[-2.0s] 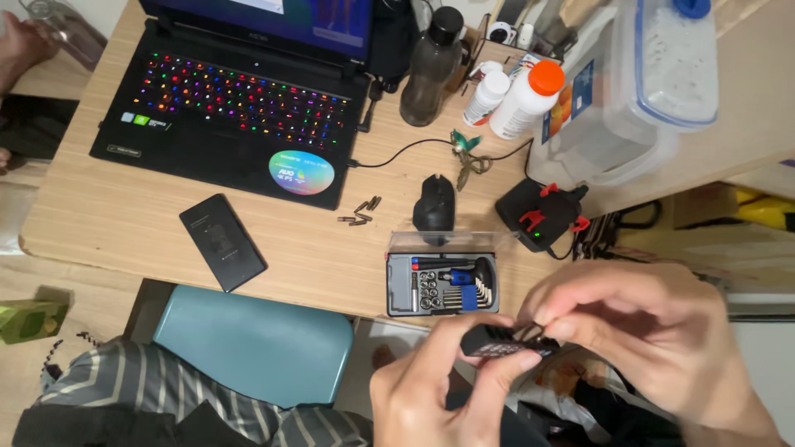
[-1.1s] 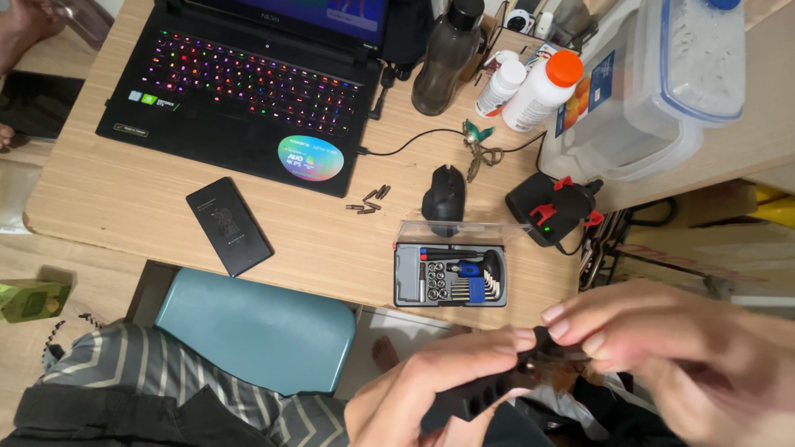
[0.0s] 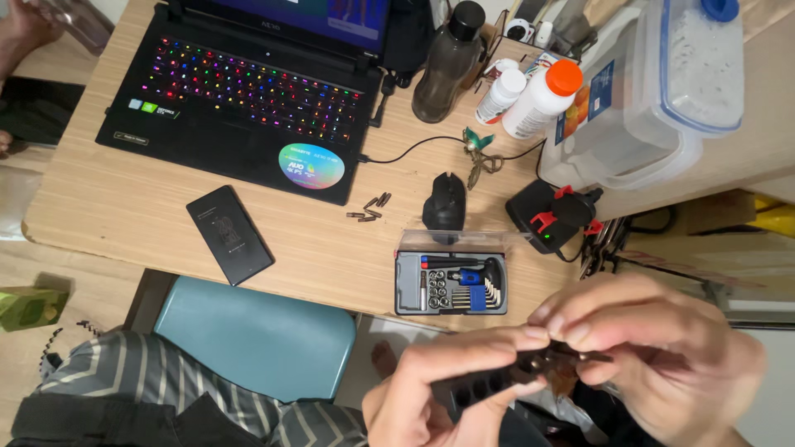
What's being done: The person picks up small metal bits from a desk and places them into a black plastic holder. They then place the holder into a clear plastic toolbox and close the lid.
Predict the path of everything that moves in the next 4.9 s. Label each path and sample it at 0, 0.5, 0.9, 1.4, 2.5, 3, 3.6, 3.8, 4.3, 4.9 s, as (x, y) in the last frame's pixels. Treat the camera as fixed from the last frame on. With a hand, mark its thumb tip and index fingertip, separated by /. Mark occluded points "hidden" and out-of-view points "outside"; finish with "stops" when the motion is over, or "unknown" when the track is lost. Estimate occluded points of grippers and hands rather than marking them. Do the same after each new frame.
black plastic bit holder: (497, 379) (562, 392) (569, 401) (572, 402) (486, 342) (488, 351) (488, 337) (482, 328) (363, 296) (360, 295)
small metal bit: (594, 358) (642, 404) (647, 418) (650, 430) (551, 294) (510, 331) (519, 323) (509, 317) hidden hidden
left hand: (532, 371)/(495, 355) (514, 426)/(520, 388) outside/(506, 421) (525, 442)/(512, 422) (503, 356)/(478, 332) (523, 372)/(489, 326) (499, 346)/(483, 318) (491, 339)/(474, 313) (371, 297)/(364, 303) (366, 296)/(359, 299)
right hand: (580, 360)/(582, 330) (628, 385)/(615, 372) (655, 391)/(620, 380) (733, 427)/(626, 405) (571, 293)/(561, 281) (532, 348)/(532, 323) (529, 328)/(529, 311) (524, 321)/(522, 308) (441, 207)/(429, 180) (422, 223)/(418, 219)

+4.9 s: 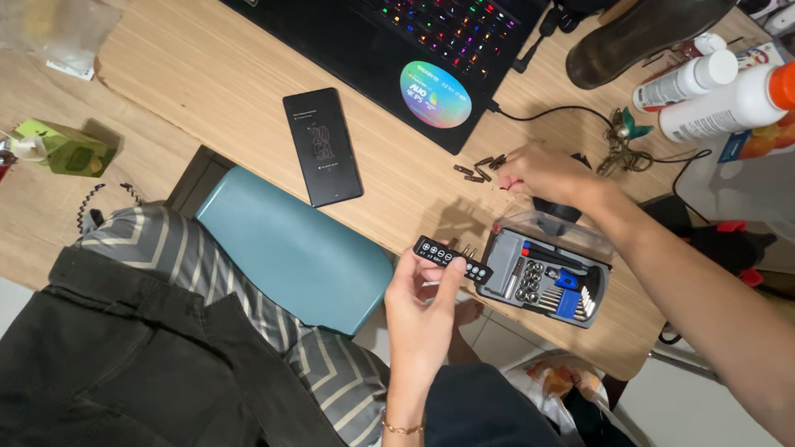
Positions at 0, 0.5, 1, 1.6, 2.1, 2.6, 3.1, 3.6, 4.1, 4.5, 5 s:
black plastic bit holder: (452, 260) (447, 264) (459, 270) outside outside outside outside (601, 399) (613, 402) (622, 398) (616, 375)
small metal bit: hidden hidden (489, 159) outside outside outside outside (732, 405) (719, 406) (728, 405) (746, 390)
left hand: (460, 264)/(449, 264) (455, 264)/(444, 255) (470, 274)/(454, 252) outside/(684, 425) outside outside outside/(663, 443) (612, 407)/(577, 368) (629, 402)/(588, 367) (639, 400)/(599, 367) (622, 384)/(591, 340)
right hand: (512, 191)/(509, 185) (475, 185)/(480, 169) (491, 170)/(496, 160) (777, 397)/outside outside outside outside outside/(773, 394) (688, 436)/(760, 390) (694, 420)/(766, 394) (687, 410)/outside

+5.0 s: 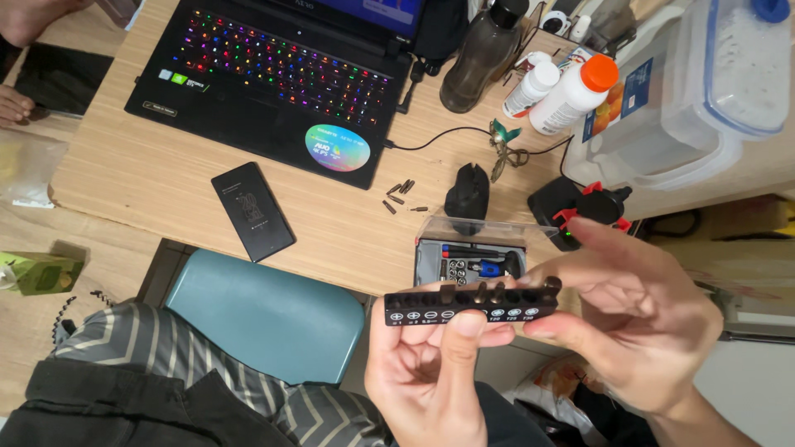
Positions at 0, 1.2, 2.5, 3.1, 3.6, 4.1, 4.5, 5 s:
black plastic bit holder: (470, 305) (350, 273) (415, 281) (522, 370) (542, 363) (549, 364) (543, 370) (544, 374)
small metal bit: (551, 286) (388, 249) (472, 249) (607, 339) (611, 357) hidden hidden hidden
small metal bit: (404, 186) (411, 190) hidden (697, 340) (655, 340) (577, 343) (563, 369) (589, 379)
left hand: (470, 308)/(452, 287) (355, 275)/(342, 268) (433, 283)/(405, 272) (535, 379)/(511, 342) (566, 382)/(525, 337) (563, 385)/(539, 345) (560, 384)/(541, 353) (570, 375)/(551, 345)
right hand: (540, 322)/(589, 224) (424, 187)/(419, 183) (542, 198)/(535, 178) (680, 320)/(679, 305) (690, 332)/(683, 319) (622, 335)/(610, 319) (597, 369)/(589, 346) (606, 386)/(585, 354)

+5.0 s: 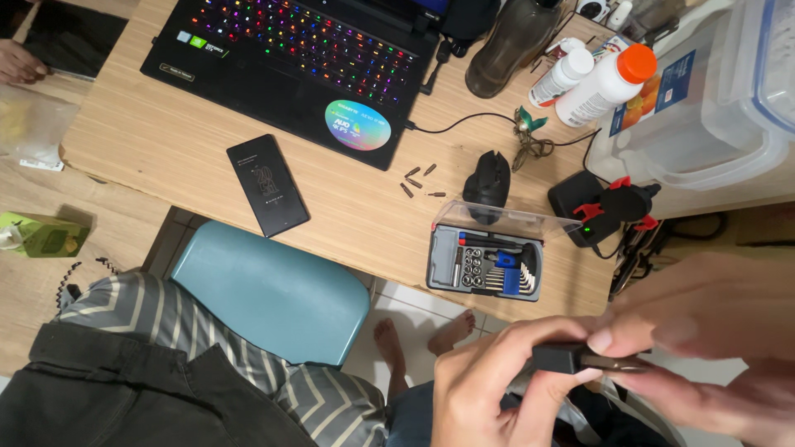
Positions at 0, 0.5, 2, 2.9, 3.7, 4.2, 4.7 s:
black plastic bit holder: (565, 358) (555, 341) (387, 265) (470, 279) (614, 403) (574, 394) (519, 365)
small metal bit: hidden hidden (430, 246) (516, 262) hidden hidden hidden
small metal bit: (611, 364) (572, 336) hidden hidden hidden hidden hidden
small metal bit: (412, 171) (412, 171) (412, 171) hidden (720, 387) (677, 371) (605, 347)
left hand: (592, 359)/(573, 329) (569, 344)/(551, 322) (394, 266)/(388, 258) (481, 288)/(469, 262) (609, 432)/(617, 381) (577, 431)/(575, 370) (525, 353)/(506, 339)
right hand: (623, 373)/(607, 340) (599, 341)/(593, 320) (445, 162)/(439, 157) (558, 203)/(562, 188) (752, 389)/(753, 365) (671, 369)/(677, 361) (599, 354)/(602, 333)

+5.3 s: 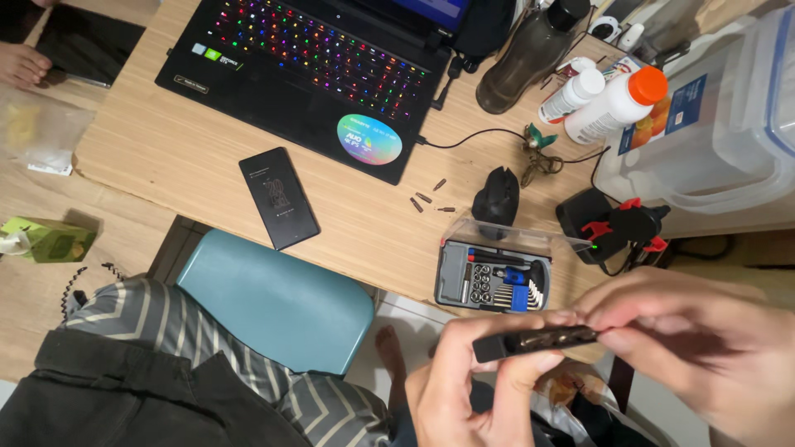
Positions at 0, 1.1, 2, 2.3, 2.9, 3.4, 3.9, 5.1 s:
black plastic bit holder: (532, 343) (428, 278) (588, 354) (608, 398) (531, 385) (469, 309) (488, 280) (379, 224)
small metal bit: (440, 184) (444, 185) (654, 279) (667, 388) (550, 390) hidden hidden hidden
left hand: (546, 341)/(527, 325) (433, 278)/(421, 268) (606, 358)/(584, 331) (620, 397)/(599, 370) (552, 376)/(527, 354) (493, 319)/(476, 300) (507, 287)/(482, 270) (385, 223)/(376, 220)
right hand: (614, 337)/(601, 320) (452, 188)/(445, 182) (659, 312)/(663, 295) (687, 397)/(692, 389) (579, 385)/(564, 366) (500, 319)/(488, 288) (510, 276)/(489, 252) (435, 190)/(429, 184)

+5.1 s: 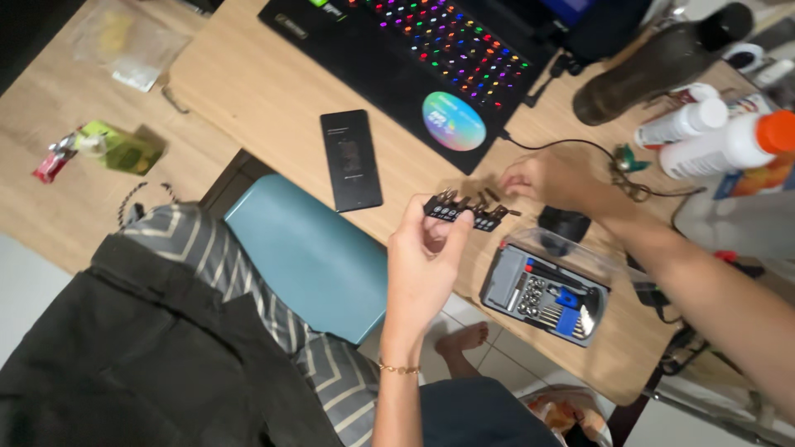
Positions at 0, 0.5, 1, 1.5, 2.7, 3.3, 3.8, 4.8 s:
black plastic bit holder: (462, 215) (491, 214) (728, 307) (756, 355) (694, 322) (635, 297) (587, 267) (500, 234)
small metal bit: (492, 194) (576, 228) outside outside outside (725, 322) (652, 284) hidden
small metal bit: (513, 212) (513, 212) (513, 212) (513, 212) (513, 212) (513, 212) (513, 212) (527, 194)
left hand: (468, 216)/(459, 210) (499, 217)/(490, 212) (746, 323)/(731, 288) (779, 375)/(761, 336) (693, 330)/(703, 308) (633, 302)/(639, 283) (591, 275)/(588, 255) (501, 237)/(493, 218)
right hand: (507, 191)/(501, 184) (498, 197)/(504, 189) outside (783, 387)/outside (772, 350)/outside (703, 332)/(703, 294) (647, 294)/(643, 266) (525, 205)/(518, 194)

